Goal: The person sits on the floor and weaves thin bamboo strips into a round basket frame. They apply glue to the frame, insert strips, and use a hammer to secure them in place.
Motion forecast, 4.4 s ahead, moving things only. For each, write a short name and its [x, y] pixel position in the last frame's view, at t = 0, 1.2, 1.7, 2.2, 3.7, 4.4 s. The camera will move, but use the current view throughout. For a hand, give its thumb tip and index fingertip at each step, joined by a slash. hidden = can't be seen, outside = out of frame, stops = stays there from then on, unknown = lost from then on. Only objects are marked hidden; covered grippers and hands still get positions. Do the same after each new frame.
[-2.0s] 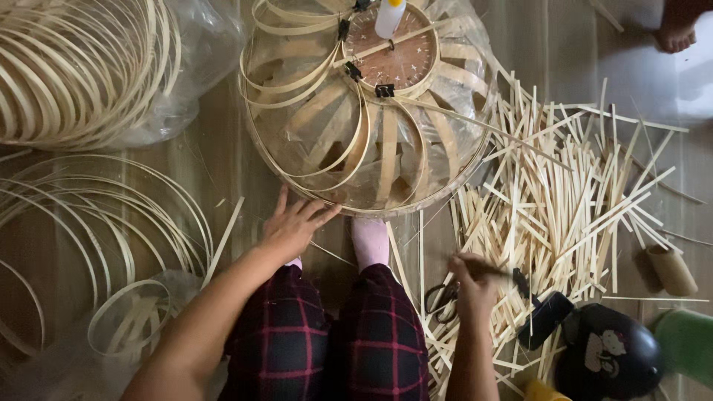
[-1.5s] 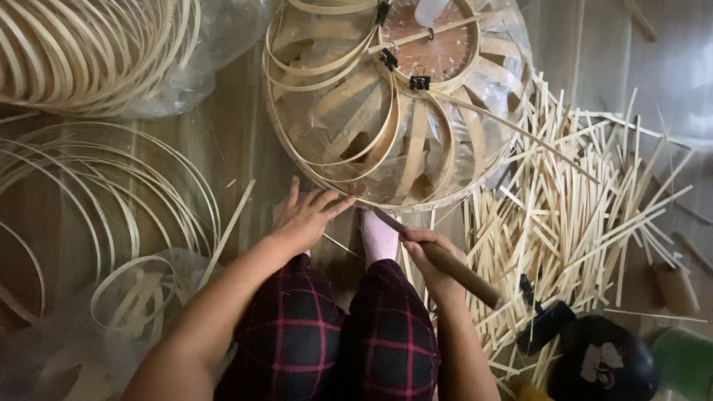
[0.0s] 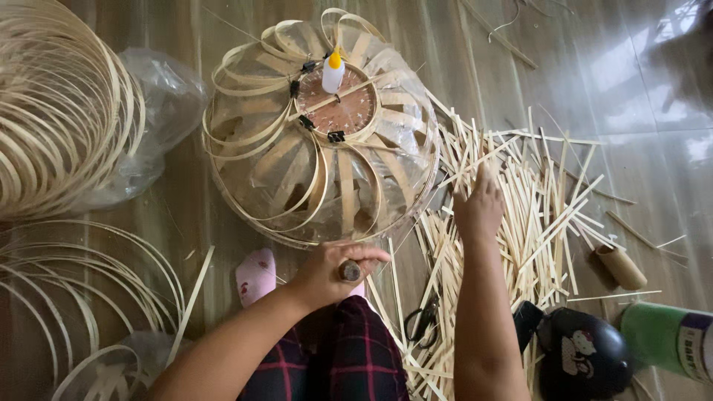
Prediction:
wooden-handled metal tool: [350, 268] [350, 262] [362, 275] [456, 262] [427, 266] [433, 177]
thin bamboo strip: [418, 158] [377, 183] [374, 183] [409, 86] stops
left hand: [374, 263]/[383, 260] [381, 259]/[388, 250] [390, 279]/[399, 266] [317, 278]/[329, 254] [294, 266]/[317, 242] [298, 261]/[320, 230]
right hand: [456, 190]/[485, 163] [358, 241]/[362, 235] [348, 269]/[351, 259] [445, 254]/[435, 254] [404, 263]/[406, 259] [416, 186]/[423, 182]

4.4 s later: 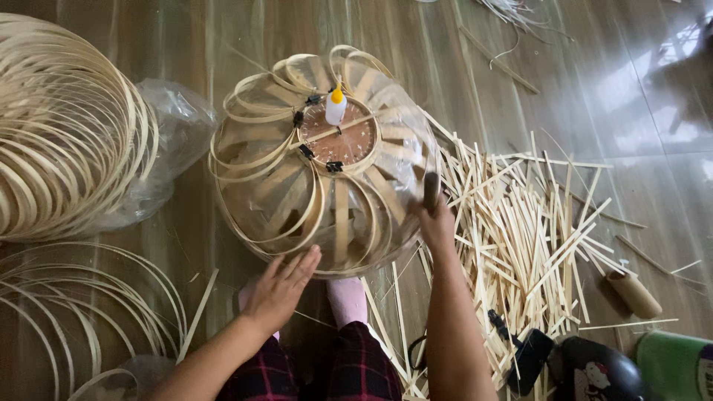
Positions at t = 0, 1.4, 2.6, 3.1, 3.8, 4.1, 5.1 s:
round bamboo basket frame: [325, 165] [317, 178] [317, 175] [314, 176] [329, 186] stops
wooden-handled metal tool: [430, 195] [402, 356] [402, 356] [402, 356] [402, 356] hidden hidden
thin bamboo strip: hidden hidden [493, 258] [516, 253] [423, 302] [347, 291] [359, 288]
thin bamboo strip: hidden hidden hidden hidden hidden [350, 295] [366, 287]
left hand: [296, 280]/[317, 250] [243, 265]/[216, 231] [242, 266]/[218, 231] [241, 267]/[217, 232] [286, 265]/[290, 244] [338, 281]/[350, 275] [330, 254]/[336, 253]
right hand: [413, 204]/[420, 200] [436, 308]/[443, 300] [486, 283]/[486, 289] [510, 268]/[515, 271] [422, 308]/[418, 310] [365, 320]/[362, 313] [389, 317]/[384, 310]

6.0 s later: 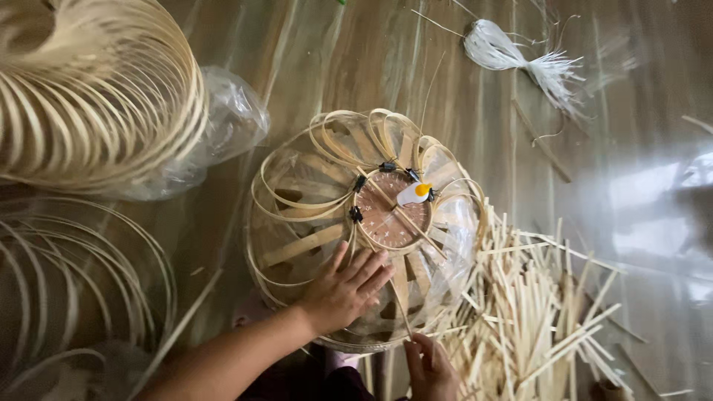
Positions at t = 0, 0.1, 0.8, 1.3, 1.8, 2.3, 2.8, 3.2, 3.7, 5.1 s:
white glue bottle with yellow cap: [413, 194] [413, 194] [413, 194] [413, 194] [413, 194] [413, 194] [413, 194] [413, 194] [413, 194] [456, 213]
thin bamboo strip: [399, 306] [399, 308] [395, 319] [393, 325] [393, 322] [394, 323] [395, 324] [395, 324] stops
thin bamboo strip: hidden hidden [412, 353] [429, 308] [426, 298] [426, 297] [433, 303] [435, 308] [436, 310] hidden
right hand: [411, 344]/[418, 336] [410, 344]/[417, 336] [398, 348]/[403, 338] [441, 331]/[435, 316] [419, 297]/[420, 287] [415, 291]/[415, 280] [416, 286]/[417, 277] [418, 286]/[418, 277] [418, 287]/[418, 279] [435, 216]/[449, 213]

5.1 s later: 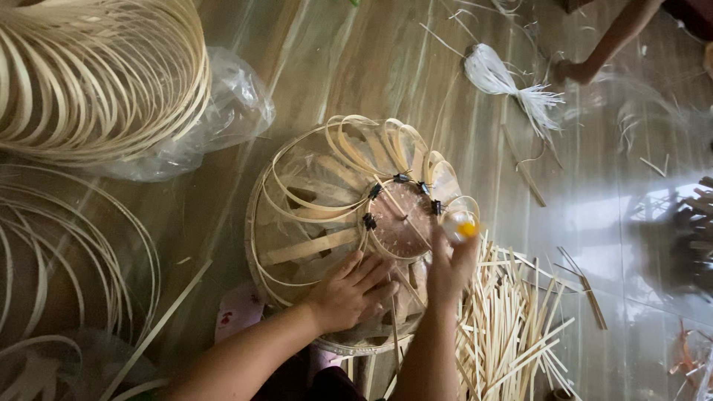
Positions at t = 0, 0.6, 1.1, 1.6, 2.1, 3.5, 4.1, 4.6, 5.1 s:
white glue bottle with yellow cap: [460, 227] [401, 286] [396, 284] [406, 293] [404, 290] [410, 181] stops
black binder clip: [437, 207] [437, 207] [437, 207] [437, 207] [437, 207] [440, 204] [479, 204] [392, 240] [384, 243]
right hand: [437, 228]/[449, 226] [393, 295]/[412, 278] [388, 291]/[409, 275] [395, 298]/[415, 284] [396, 295]/[414, 280] [436, 209]/[459, 192] [483, 206]/[483, 199] [396, 245]/[399, 237] [379, 243]/[389, 248]

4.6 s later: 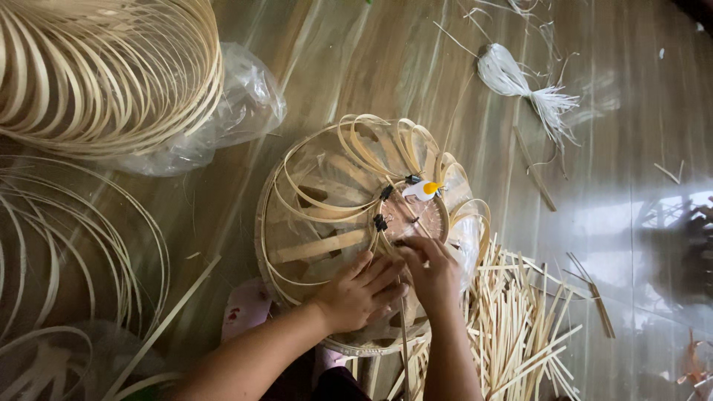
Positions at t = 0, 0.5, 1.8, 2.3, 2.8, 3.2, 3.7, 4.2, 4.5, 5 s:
round bamboo basket frame: [371, 236] [372, 238] [378, 230] [378, 230] [378, 230] [378, 230] [374, 215] [378, 203] stops
black binder clip: [400, 244] [392, 247] [391, 232] stops
thin bamboo strip: [404, 334] [406, 332] [401, 308] [410, 322] [410, 309] [413, 302] [406, 297] [410, 284] [404, 284] [403, 285]
left hand: [386, 306]/[404, 283] [389, 310]/[398, 289] [381, 250]/[388, 236] [296, 259]/[298, 238] [256, 287]/[256, 256] [247, 293]/[250, 254] [265, 297]/[248, 268] [295, 287]/[287, 277] [292, 289]/[287, 274] [294, 288]/[282, 280]
right hand: [404, 249]/[408, 241] [388, 247]/[397, 252] [404, 350]/[407, 335] [411, 389]/[418, 370] [352, 390]/[357, 377] [335, 340]/[335, 335] [321, 328]/[321, 330] [325, 317]/[327, 317] [315, 309]/[309, 300] [308, 305]/[307, 300]

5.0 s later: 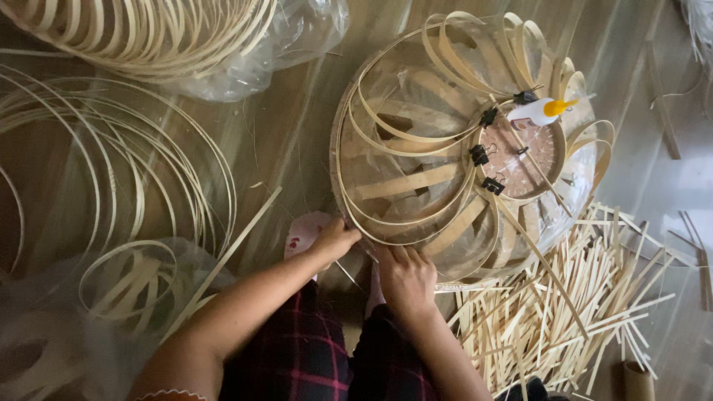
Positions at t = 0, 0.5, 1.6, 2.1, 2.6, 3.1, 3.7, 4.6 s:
round bamboo basket frame: [466, 150] [453, 151] [457, 153] [464, 154] [464, 154] [464, 157] [462, 153] [494, 171]
wooden-handled metal tool: hidden hidden [461, 338] [503, 383] [451, 317] [445, 311] [410, 303] [409, 263]
thin bamboo strip: [494, 252] [488, 241] [506, 255] [515, 257] [517, 253] [517, 255] [511, 251] [519, 256]
left hand: [360, 232]/[347, 222] [349, 225]/[347, 218] [360, 229]/[362, 223] [360, 228]/[356, 219] [362, 229]/[352, 215] [363, 229]/[355, 215] [363, 229]/[354, 211] [439, 260]/[448, 252]
right hand: [381, 255]/[381, 250] [402, 281]/[404, 266] [444, 337]/[457, 331] [494, 391]/[495, 378] [425, 303]/[434, 298] [419, 298]/[426, 293] [386, 285]/[395, 280] [433, 287]/[432, 278]

